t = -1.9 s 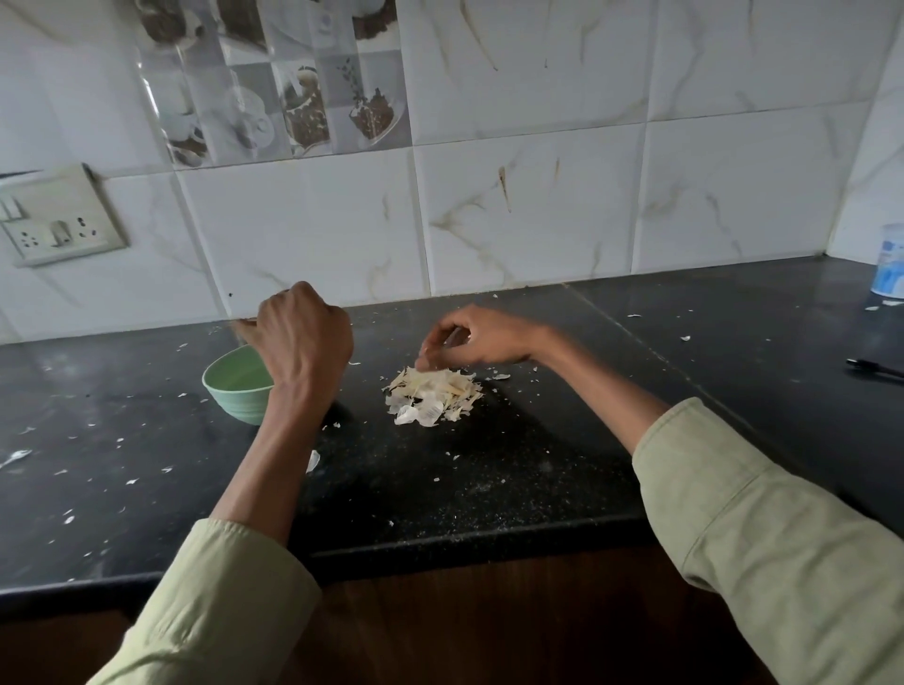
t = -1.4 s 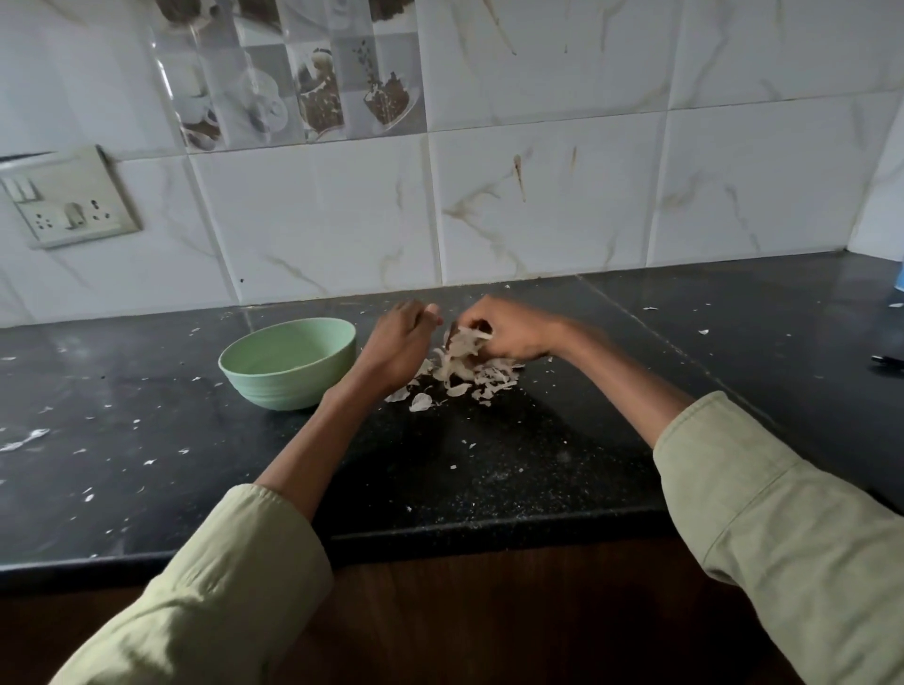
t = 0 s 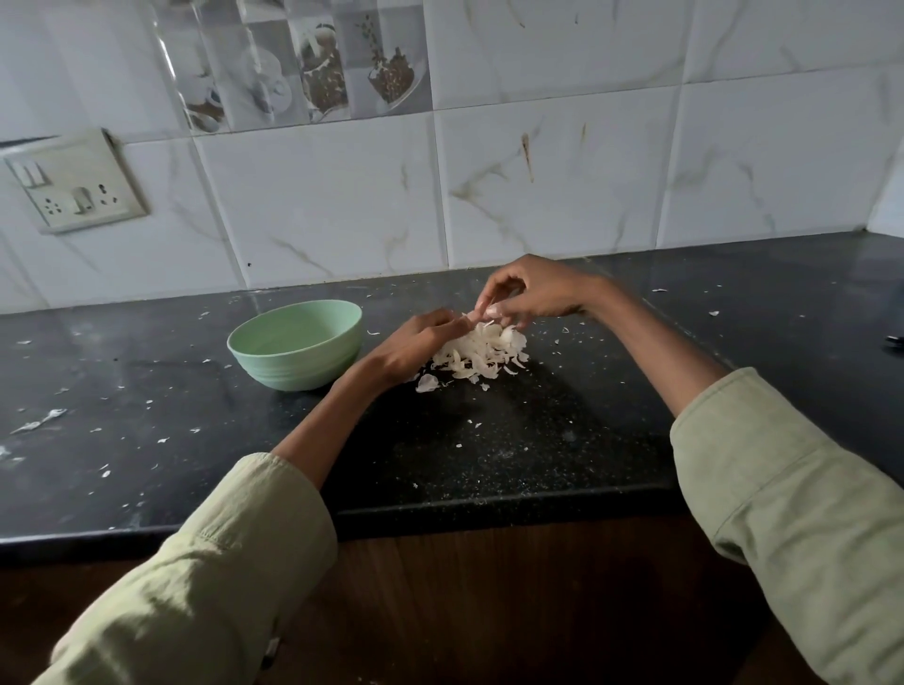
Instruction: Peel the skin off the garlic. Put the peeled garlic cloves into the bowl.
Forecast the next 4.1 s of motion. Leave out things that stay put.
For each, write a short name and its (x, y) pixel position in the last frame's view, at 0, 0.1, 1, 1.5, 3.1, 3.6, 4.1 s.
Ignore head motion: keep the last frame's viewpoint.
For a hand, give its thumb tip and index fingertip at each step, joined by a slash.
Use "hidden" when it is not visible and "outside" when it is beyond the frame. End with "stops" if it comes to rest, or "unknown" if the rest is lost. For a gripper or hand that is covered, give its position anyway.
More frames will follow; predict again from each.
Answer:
pile of garlic skins: (480, 352) (481, 354) (481, 349) (479, 345) (448, 324) (420, 307) (38, 618)
left hand: (476, 316)/(472, 333) (488, 327)/(477, 329) (514, 381)/(468, 311) (515, 377)/(468, 297) (415, 299)/(454, 316) (399, 291)/(433, 293) (34, 552)/(58, 534)
right hand: (493, 315)/(482, 309) (491, 323)/(490, 321) (459, 298)/(486, 330) (438, 282)/(460, 336) (454, 320)/(443, 330) (427, 291)/(409, 292) (113, 496)/(100, 467)

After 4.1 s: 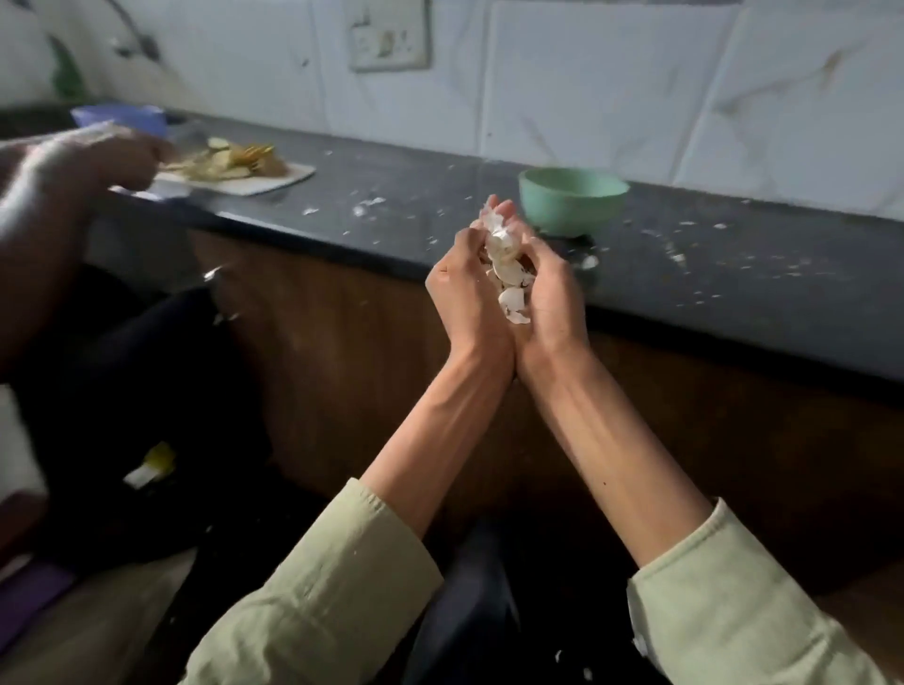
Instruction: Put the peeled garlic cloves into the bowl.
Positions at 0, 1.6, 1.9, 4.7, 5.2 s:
pile of garlic skins: (506, 266) hidden (350, 571) stops
left hand: (488, 239)/(514, 230) (367, 490)/(376, 495) unknown

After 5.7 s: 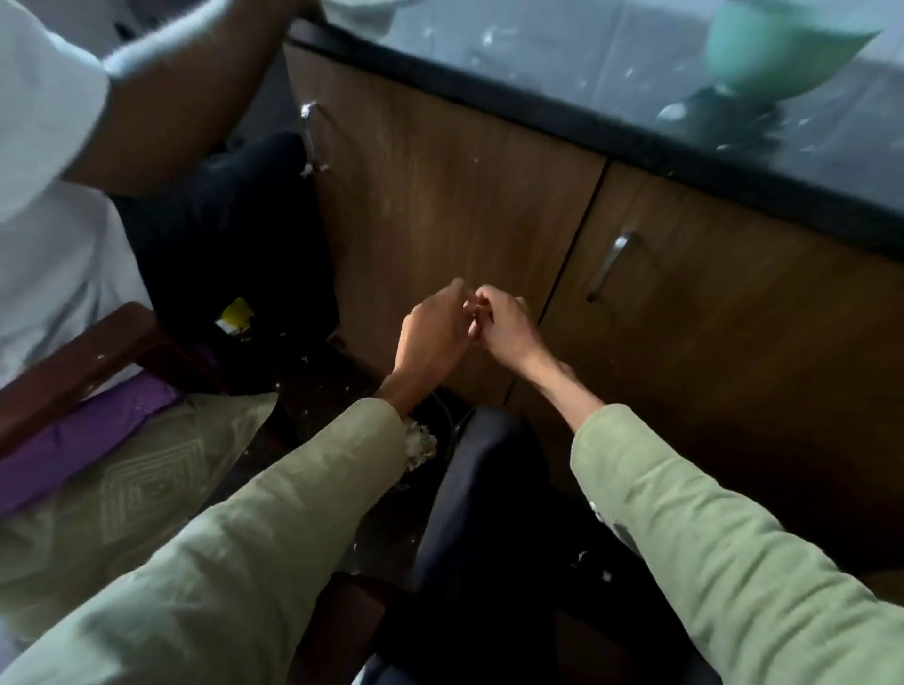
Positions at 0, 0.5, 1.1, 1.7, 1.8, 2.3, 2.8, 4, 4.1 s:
small garlic skin scraps: hidden outside outside outside outside outside (883, 138) (765, 235) (751, 235)
left hand: (470, 310)/(468, 309) (821, 118)/(787, 168) (773, 113)/(671, 102) (892, 18)/outside (878, 17)/outside (819, 80)/(902, 217) (843, 101)/(868, 262) (812, 107)/(852, 219) (803, 109)/(836, 229)
right hand: (479, 317)/(472, 322) (838, 140)/(821, 178) outside outside/(886, 101) outside/(896, 73) (859, 55)/(798, 106) outside/(843, 102) (875, 73)/(794, 132) (845, 80)/(760, 135)

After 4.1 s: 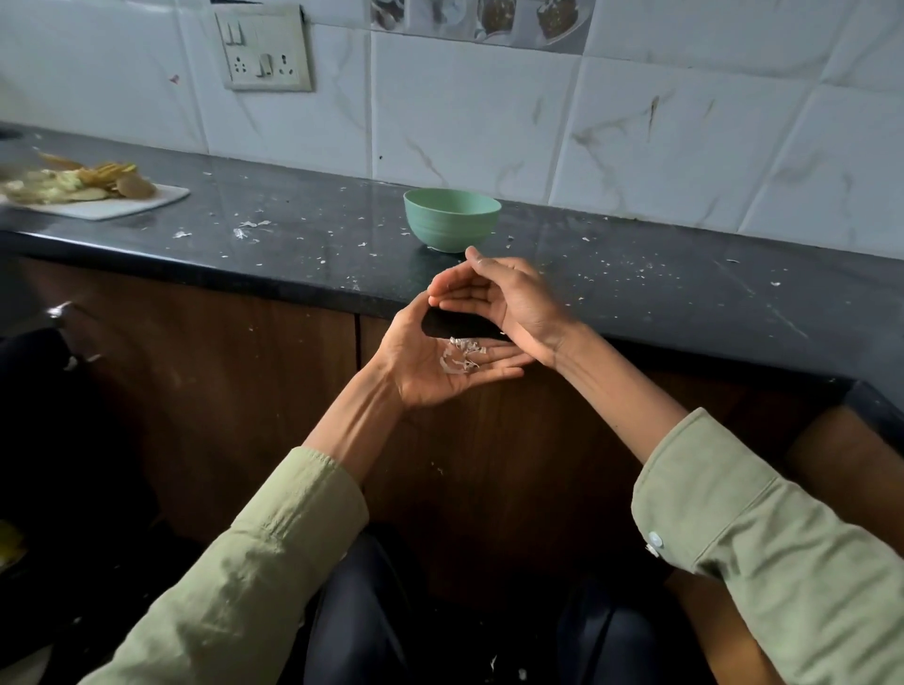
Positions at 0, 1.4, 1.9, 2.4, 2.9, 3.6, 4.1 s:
left hand: (454, 274)/(514, 337) (223, 543)/(223, 558) unknown
right hand: (467, 256)/(439, 291) (222, 599)/(257, 582) unknown

